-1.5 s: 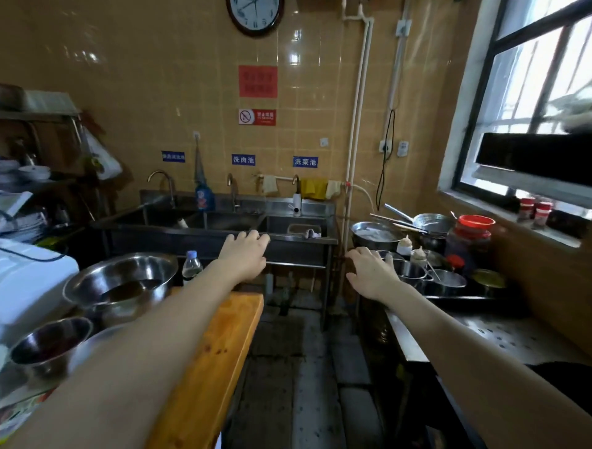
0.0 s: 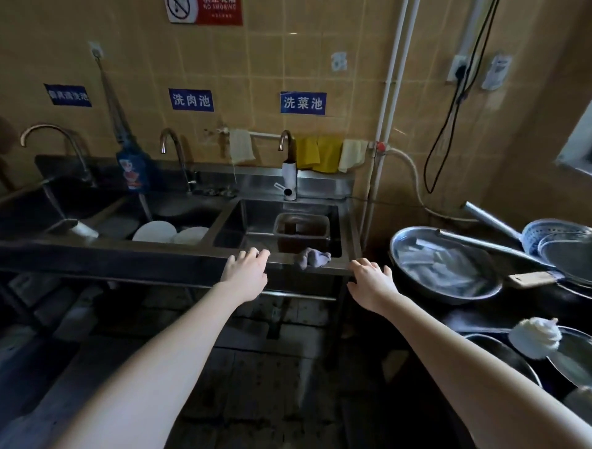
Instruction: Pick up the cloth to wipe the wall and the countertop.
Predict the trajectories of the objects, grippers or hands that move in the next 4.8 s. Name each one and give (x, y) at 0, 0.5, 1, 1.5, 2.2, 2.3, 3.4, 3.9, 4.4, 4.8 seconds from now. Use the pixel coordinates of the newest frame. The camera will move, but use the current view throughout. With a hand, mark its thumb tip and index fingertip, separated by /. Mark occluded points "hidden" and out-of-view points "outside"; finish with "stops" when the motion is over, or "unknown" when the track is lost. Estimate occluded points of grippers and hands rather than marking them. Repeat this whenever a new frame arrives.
grey cloth: (313, 258) (313, 258) (299, 258) (309, 258) (394, 259) (420, 268) outside hidden hidden hidden
left hand: (263, 270)/(266, 251) (264, 228)/(268, 218) (268, 231)/(273, 222) (281, 236)/(286, 228) (360, 246)/(369, 236) (383, 254)/(393, 243) outside outside outside unknown
right hand: (349, 281)/(348, 264) (317, 239)/(316, 233) (300, 252)/(301, 245) (308, 265)/(306, 251) (403, 266)/(397, 248) (430, 278)/(424, 256) unknown

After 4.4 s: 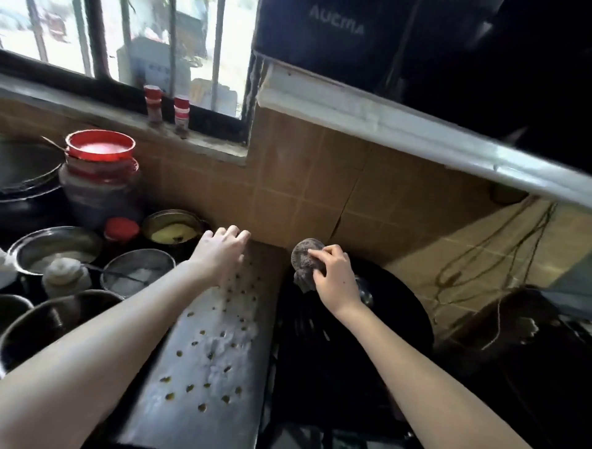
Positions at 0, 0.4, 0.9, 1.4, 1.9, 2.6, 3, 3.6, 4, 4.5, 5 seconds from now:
grey cloth: (306, 262) (355, 258) (356, 242) (351, 214) (349, 144) (334, 163) (337, 183) (359, 234) (328, 221) (371, 253) (337, 208)
left hand: (243, 252)/(246, 234) (288, 236)/(292, 218) (311, 220)/(311, 200) (314, 221)/(310, 202) (307, 219)/(302, 204) (298, 235)/(294, 221) (306, 241)/(303, 226) (318, 256)/(313, 242) (312, 257)/(307, 243) (318, 260)/(312, 247) (320, 256)/(314, 244)
right hand: (317, 269)/(311, 248) (364, 262)/(358, 243) (365, 245)/(356, 231) (363, 213)/(351, 205) (361, 136)/(350, 128) (346, 158)/(336, 151) (349, 180)/(342, 174) (376, 231)/(371, 231) (340, 218)/(335, 216) (390, 252)/(385, 252) (354, 205)/(341, 198)

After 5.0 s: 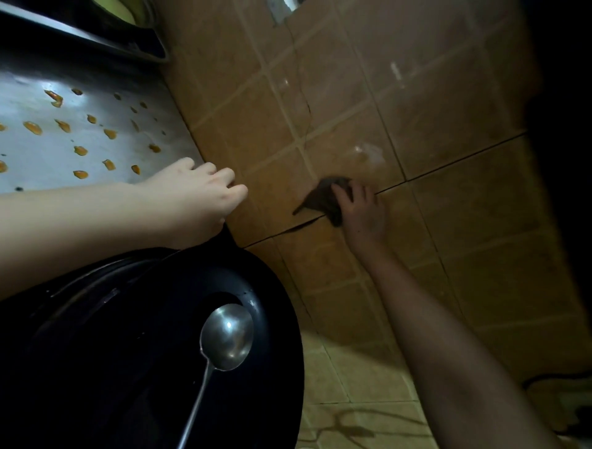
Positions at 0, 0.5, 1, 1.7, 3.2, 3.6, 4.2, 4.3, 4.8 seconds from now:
grey cloth: (326, 198) (370, 313) (400, 233) (401, 354) (465, 270) (375, 310) (375, 255) (382, 225) (311, 250)
left hand: (233, 211)/(244, 188) (275, 251)/(289, 220) (279, 268)/(296, 236) (326, 347)/(338, 315) (351, 342)/(351, 314) (330, 325)/(338, 293) (291, 292)/(299, 262) (282, 281)/(290, 252) (227, 229)/(242, 205)
right hand: (349, 218)/(342, 192) (394, 362)/(382, 339) (420, 247)/(414, 223) (417, 372)/(403, 349) (484, 289)/(482, 266) (393, 327)/(386, 299) (395, 271)/(387, 248) (398, 244)/(393, 221) (328, 262)/(320, 243)

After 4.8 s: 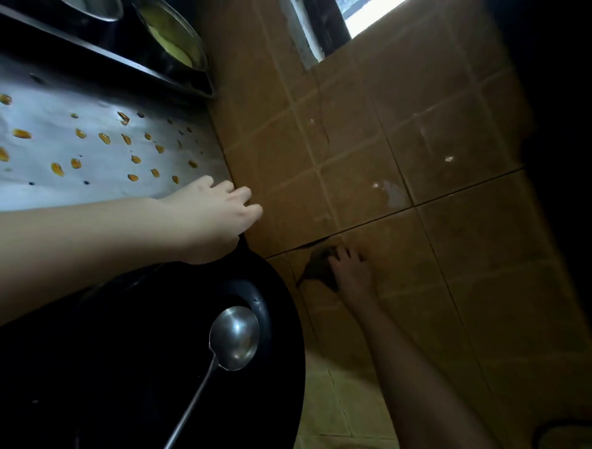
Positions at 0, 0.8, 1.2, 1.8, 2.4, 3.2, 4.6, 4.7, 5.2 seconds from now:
grey cloth: (320, 267) (347, 174) (364, 277) (415, 370) outside outside outside outside outside
left hand: (246, 227)/(260, 209) (215, 167)/(228, 152) (241, 198)/(255, 183) (312, 382)/(333, 339) outside outside outside outside outside
right hand: (336, 279)/(330, 260) (364, 184)/(364, 167) (382, 294)/(373, 268) (438, 393)/(428, 364) outside outside outside outside outside

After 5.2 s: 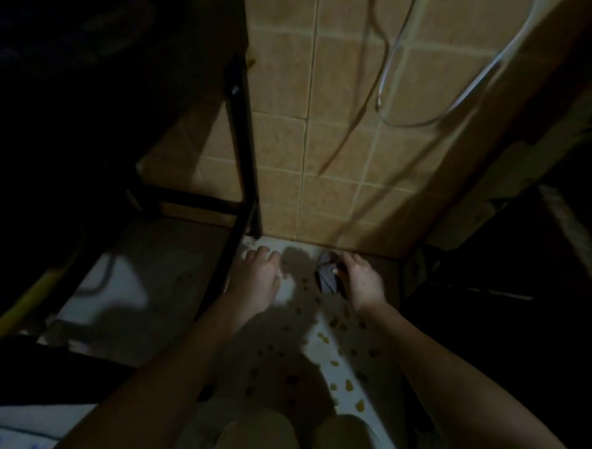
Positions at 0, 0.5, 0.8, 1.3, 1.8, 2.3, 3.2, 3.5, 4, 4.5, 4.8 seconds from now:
grey cloth: (328, 272) (306, 265) (294, 248) (280, 267) (321, 269) (372, 287) (301, 272) (290, 287) (334, 298) (366, 319) (363, 324)
left hand: (277, 271)/(279, 254) (265, 279)/(266, 263) (265, 284)/(267, 266) (261, 302)/(258, 279) (281, 303)/(283, 287) (297, 307)/(302, 294) (267, 307)/(268, 291) (269, 306)/(269, 289) (282, 319)/(282, 304) (307, 321)/(310, 304) (303, 318)/(307, 301)
right hand: (340, 271)/(339, 254) (314, 261)/(314, 256) (303, 242)/(302, 240) (276, 274)/(272, 265) (318, 275)/(314, 266) (369, 292)/(369, 283) (296, 285)/(293, 272) (293, 292)/(289, 283) (339, 305)/(331, 296) (370, 328)/(364, 315) (362, 332)/(358, 320)

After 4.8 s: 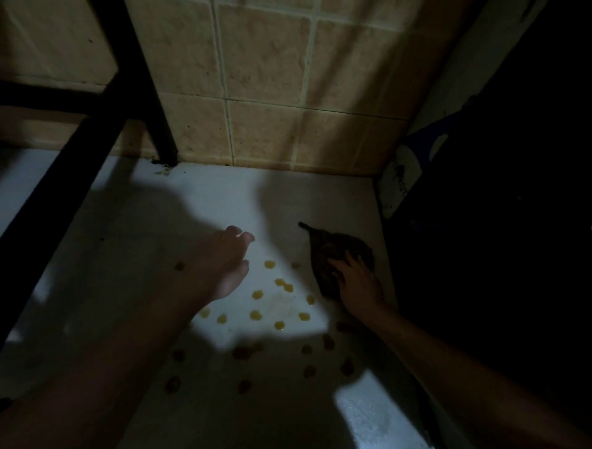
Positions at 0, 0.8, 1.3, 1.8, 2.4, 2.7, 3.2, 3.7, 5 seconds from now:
grey cloth: (338, 258) (217, 258) (196, 284) (284, 286) (345, 315) (312, 324) (228, 322) (179, 342) (342, 355)
left hand: (248, 257)/(253, 233) (151, 300)/(154, 271) (161, 301)/(159, 277) (210, 297)/(212, 272) (190, 336)/(202, 309) (184, 342)/(195, 319) (133, 364)/(146, 328) (127, 383)/(138, 351) (209, 355)/(216, 329)
right hand: (338, 269)/(330, 255) (214, 271)/(205, 258) (202, 298)/(185, 284) (290, 303)/(274, 284) (346, 329)/(333, 310) (316, 343)/(297, 319) (230, 343)/(214, 320) (179, 362)/(163, 346) (355, 387)/(332, 357)

